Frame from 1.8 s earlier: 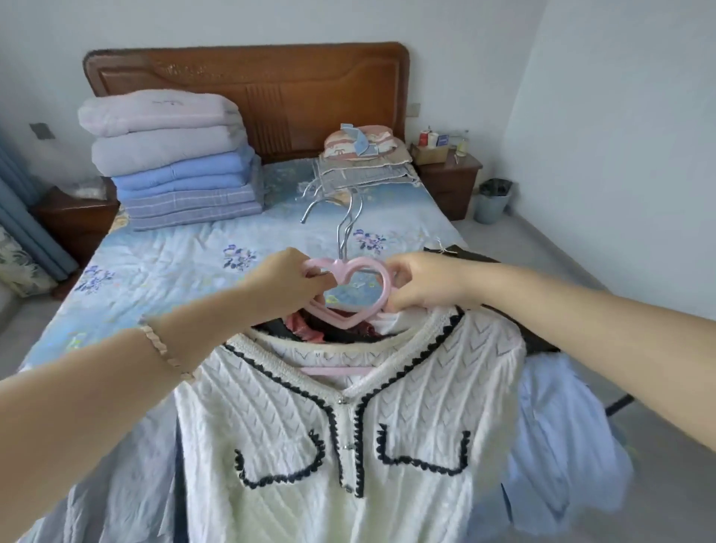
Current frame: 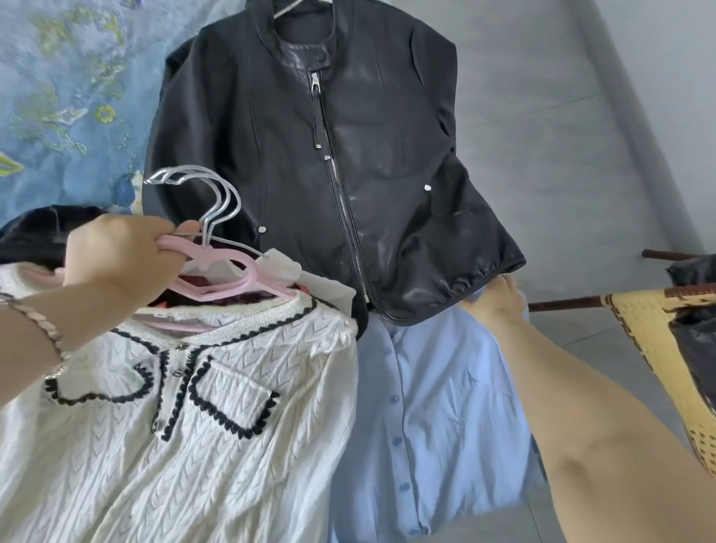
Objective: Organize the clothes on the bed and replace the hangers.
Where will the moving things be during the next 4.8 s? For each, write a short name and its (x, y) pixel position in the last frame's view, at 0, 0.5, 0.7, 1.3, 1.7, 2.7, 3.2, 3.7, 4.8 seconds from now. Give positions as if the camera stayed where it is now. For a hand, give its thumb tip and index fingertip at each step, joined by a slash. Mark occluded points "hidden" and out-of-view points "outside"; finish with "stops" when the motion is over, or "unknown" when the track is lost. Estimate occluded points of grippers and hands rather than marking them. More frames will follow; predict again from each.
bunch of clothes on pink hangers with white knit cardigan: (173, 403) (174, 412) (152, 445) outside hidden outside outside outside (170, 318)
light blue shirt on pink hanger: (431, 420) (437, 417) (439, 424) (431, 520) outside outside outside outside outside
black leather jacket on white hanger: (330, 168) (330, 168) (330, 168) (330, 168) (287, 273) (267, 400) (267, 400) (295, 350) (361, 220)
left hand: (187, 244)/(177, 255) (187, 233)/(159, 281) (150, 263)/(132, 302) outside unknown
right hand: (460, 291)/(485, 273) (502, 296)/(504, 301) (511, 351)/(481, 315) (461, 428)/(472, 428) outside (403, 528)/(413, 523) (417, 533)/outside (405, 387)/(400, 385) (377, 104)/(390, 92)

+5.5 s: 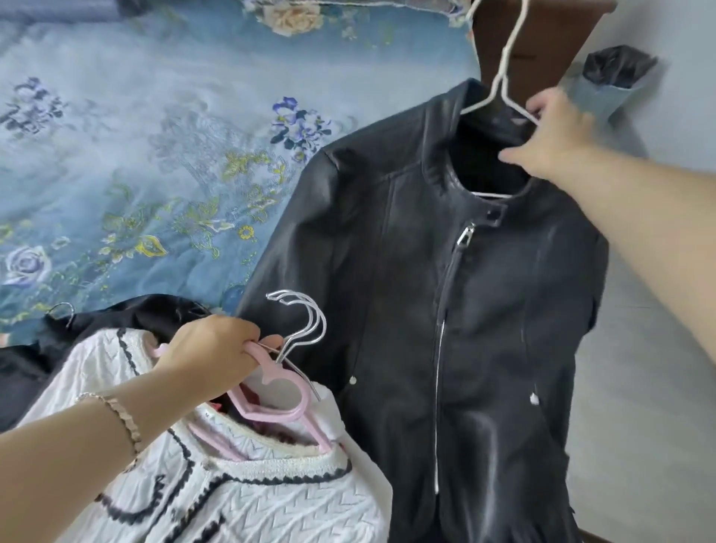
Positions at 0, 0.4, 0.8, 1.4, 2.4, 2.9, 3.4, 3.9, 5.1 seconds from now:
bunch of clothes on pink hangers with white knit cardigan: (196, 481) outside outside outside hidden hidden hidden hidden outside
black leather jacket on white hanger: (442, 325) (176, 315) stops
black satin shirt on wire hanger: (95, 330) (95, 330) (95, 330) (95, 330) (95, 330) (95, 330) (95, 330) (95, 330) (170, 341)
left hand: (249, 350)/(239, 356) (227, 389)/(209, 411) outside outside unknown
right hand: (498, 153)/(535, 108) (428, 365)/(420, 343) outside outside unknown

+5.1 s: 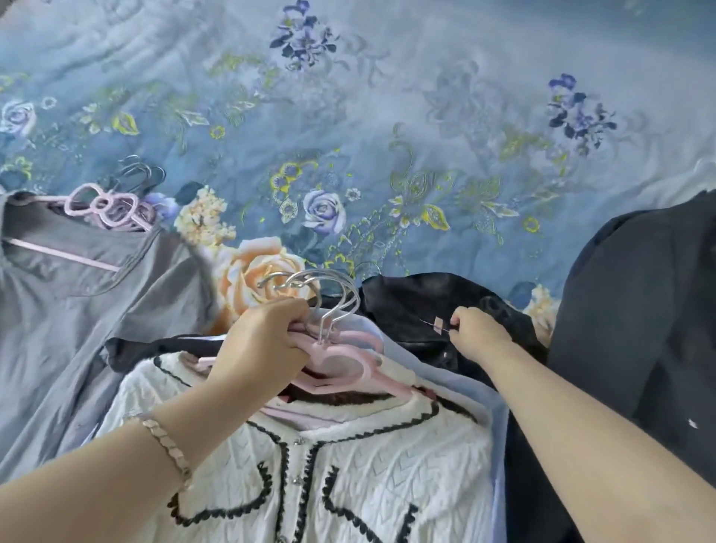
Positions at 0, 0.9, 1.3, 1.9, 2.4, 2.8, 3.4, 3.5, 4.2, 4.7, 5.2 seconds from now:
bunch of clothes on pink hangers with white knit cardigan: (308, 465) (309, 450) (305, 452) (312, 495) (309, 497) (307, 517) outside outside outside hidden hidden
light blue shirt on pink hanger: (487, 420) (475, 401) (472, 409) (499, 451) (504, 463) (510, 478) outside outside outside hidden hidden
black satin shirt on wire hanger: (442, 319) (419, 330) (414, 327) (427, 347) (421, 344) (433, 347) (415, 350) (414, 353) (373, 368) outside outside
left hand: (296, 340)/(288, 341) (284, 349)/(286, 348) (282, 355)/(284, 358) (301, 372)/(323, 373) (287, 396)/(306, 404) (276, 403)/(291, 403) (270, 430)/(301, 415) (260, 437)/(289, 435) outside unknown
right hand: (453, 324)/(452, 319) (426, 288)/(425, 294) (376, 284)/(401, 296) (428, 279)/(430, 276) (468, 325)/(457, 324) (528, 354)/(522, 361) (447, 382)/(434, 374) (451, 397)/(447, 397) outside unknown

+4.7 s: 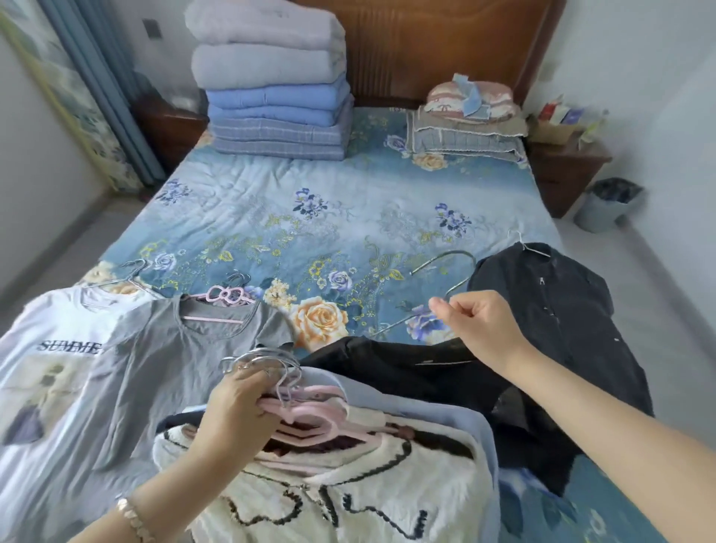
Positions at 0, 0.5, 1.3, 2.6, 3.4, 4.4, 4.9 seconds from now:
bunch of clothes on pink hangers with white knit cardigan: (330, 481) (327, 534) (295, 497) (303, 487) (317, 513) (352, 442) (375, 417)
light blue shirt on pink hanger: (464, 431) (519, 526) (477, 515) (475, 407) hidden (479, 490) (444, 374)
black satin shirt on wire hanger: (425, 375) (452, 395) (379, 338) (397, 289) (557, 397) (557, 397) hidden
left hand: (265, 413)/(282, 400) (275, 482)/(294, 479) (231, 425)/(213, 430) (204, 408)/(176, 448) (223, 453)/(215, 354) (282, 312)/(272, 293) (300, 315)/(304, 313)
right hand: (422, 296)/(476, 332) (325, 404)/(395, 439) (388, 391)/(399, 410) (386, 233)/(365, 254) (305, 455)/(321, 422) (375, 314)/(379, 294) (388, 300)/(389, 292)

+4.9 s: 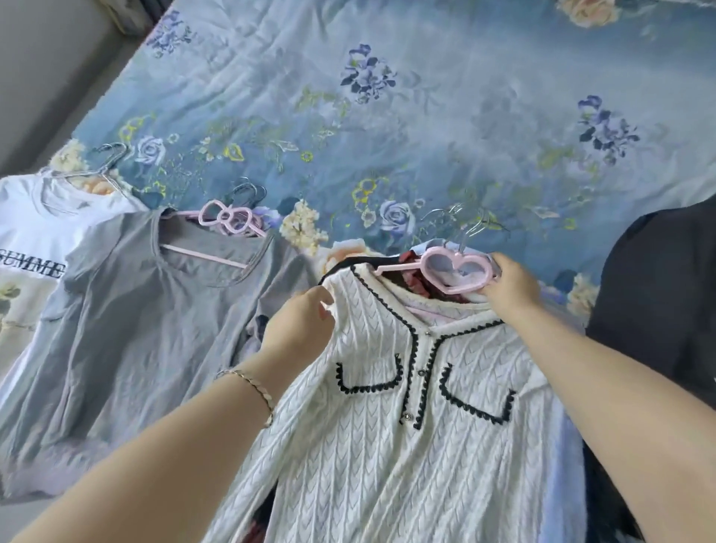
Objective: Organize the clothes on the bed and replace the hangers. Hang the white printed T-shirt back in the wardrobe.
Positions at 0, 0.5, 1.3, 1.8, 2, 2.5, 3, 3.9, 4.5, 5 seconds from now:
bunch of clothes on pink hangers with white knit cardigan: (414, 414) (393, 367) stops
light blue shirt on pink hanger: (562, 459) (212, 413) stops
white SUMMER print T-shirt on white hanger: (39, 263) (39, 263) (39, 263) (39, 263) (39, 263) (101, 335) (84, 335) (33, 336) (52, 348) (68, 349)
left hand: (320, 303)/(329, 293) (313, 314)/(317, 322) outside outside outside outside outside outside outside outside
right hand: (477, 282)/(480, 267) (446, 322)/(440, 324) outside outside outside (125, 196)/(142, 193) (89, 178)/(97, 176) outside (45, 206)/(63, 163) (39, 241)/(56, 242)

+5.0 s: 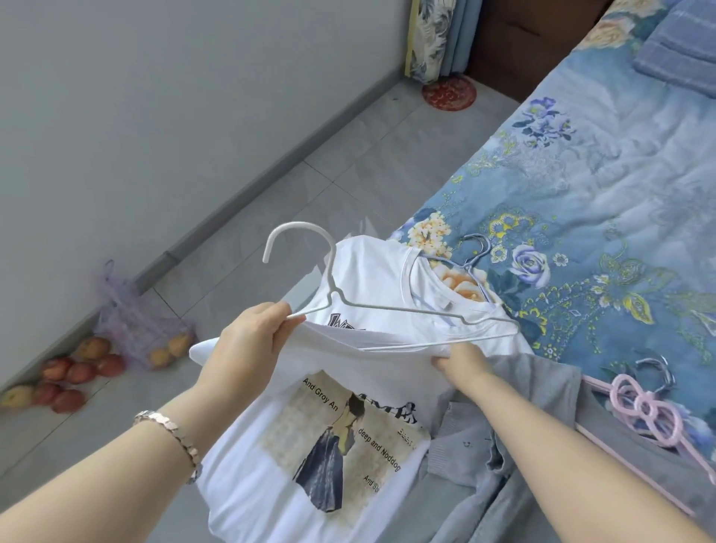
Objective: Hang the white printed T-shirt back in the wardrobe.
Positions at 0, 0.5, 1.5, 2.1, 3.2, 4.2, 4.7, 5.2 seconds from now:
white SUMMER print T-shirt on white hanger: (336, 431) (234, 459) hidden hidden hidden hidden hidden hidden
left hand: (299, 307)/(274, 336) outside unknown
right hand: (435, 358)/(440, 358) (317, 395)/(339, 391) unknown

